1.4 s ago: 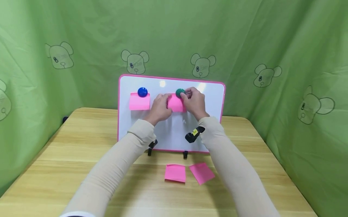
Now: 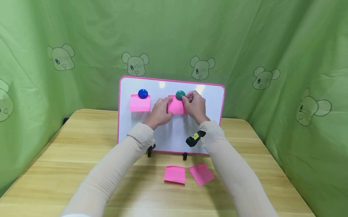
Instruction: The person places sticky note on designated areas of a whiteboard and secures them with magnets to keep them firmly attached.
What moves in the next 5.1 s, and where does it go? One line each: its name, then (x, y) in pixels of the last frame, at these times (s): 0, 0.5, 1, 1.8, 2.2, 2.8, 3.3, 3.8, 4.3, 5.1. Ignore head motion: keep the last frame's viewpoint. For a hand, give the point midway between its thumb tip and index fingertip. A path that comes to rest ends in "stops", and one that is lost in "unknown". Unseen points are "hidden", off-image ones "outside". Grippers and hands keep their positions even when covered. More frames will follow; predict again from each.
left hand: (181, 106) (182, 110) (181, 118) (179, 136) (179, 147) (183, 164) (180, 172) (181, 173) (182, 172) (180, 164)
right hand: (194, 98) (200, 102) (211, 112) (225, 133) (230, 143) (236, 153) (234, 155) (233, 156) (234, 155) (235, 154)

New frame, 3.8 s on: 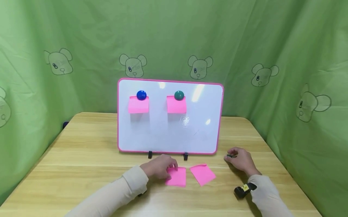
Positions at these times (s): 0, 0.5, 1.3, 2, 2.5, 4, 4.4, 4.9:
pink sticky note: (176, 177) (176, 177) (176, 169) (176, 163) (176, 158) (174, 150) (176, 147) (179, 144)
left hand: (182, 173) (183, 173) (180, 164) (180, 159) (180, 155) (182, 149) (183, 147) (186, 143)
right hand: (234, 155) (235, 154) (235, 152) (240, 149) (239, 150) (240, 152) (241, 149) (238, 146)

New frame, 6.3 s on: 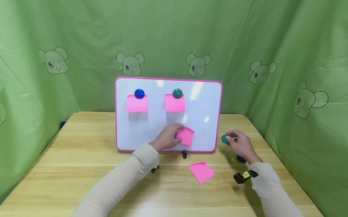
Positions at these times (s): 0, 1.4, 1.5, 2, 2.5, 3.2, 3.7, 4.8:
pink sticky note: (185, 136) (191, 129) (192, 129) (196, 126) (196, 124) (198, 121) (202, 115) (204, 106)
round green magnet: (225, 139) (223, 131) (222, 130) (221, 127) (219, 124) (215, 119) (212, 115) (210, 104)
left hand: (191, 133) (198, 128) (198, 127) (202, 125) (202, 123) (204, 120) (207, 115) (210, 106)
right hand: (234, 135) (232, 127) (232, 126) (231, 123) (229, 120) (225, 115) (222, 112) (221, 101)

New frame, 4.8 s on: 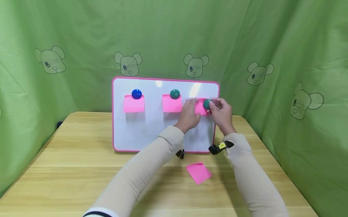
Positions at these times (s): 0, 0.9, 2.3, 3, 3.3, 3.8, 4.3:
round green magnet: (207, 105) (204, 97) stops
left hand: (208, 107) (206, 103) (206, 104) (206, 105) (206, 106) (206, 112) (204, 118)
right hand: (218, 102) (215, 96) (215, 95) (215, 97) (216, 99) (219, 104) (223, 111)

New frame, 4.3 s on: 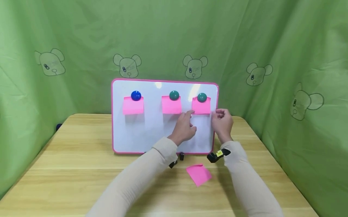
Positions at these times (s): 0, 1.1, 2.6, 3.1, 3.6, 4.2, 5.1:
pink sticky note: (199, 175) (199, 175) (199, 169) (199, 171) (193, 170) (184, 163) (163, 147)
round blue magnet: hidden hidden (236, 156) (236, 156) (236, 156) (235, 157) (225, 144)
left hand: (203, 119) (201, 143) (201, 173) (199, 172) (195, 165) (186, 157) (171, 145)
right hand: (223, 112) (235, 133) (240, 155) (240, 155) (240, 153) (244, 150) (234, 139)

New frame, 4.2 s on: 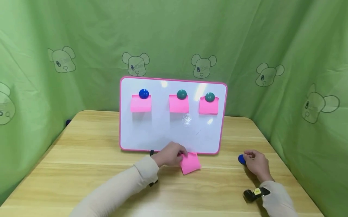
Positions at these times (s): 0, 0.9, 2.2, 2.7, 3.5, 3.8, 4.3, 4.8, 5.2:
pink sticky note: (190, 163) (170, 146) (152, 140) (149, 138) (144, 135) stops
round blue magnet: (243, 159) (232, 146) (213, 134) (202, 131) (182, 128) (173, 128) (160, 127) (149, 127) (145, 127)
left hand: (192, 157) (177, 145) (159, 140) (154, 137) (150, 133) stops
right hand: (252, 153) (242, 141) (223, 129) (211, 127) (191, 126) (183, 126) (170, 127) (160, 127) (156, 127)

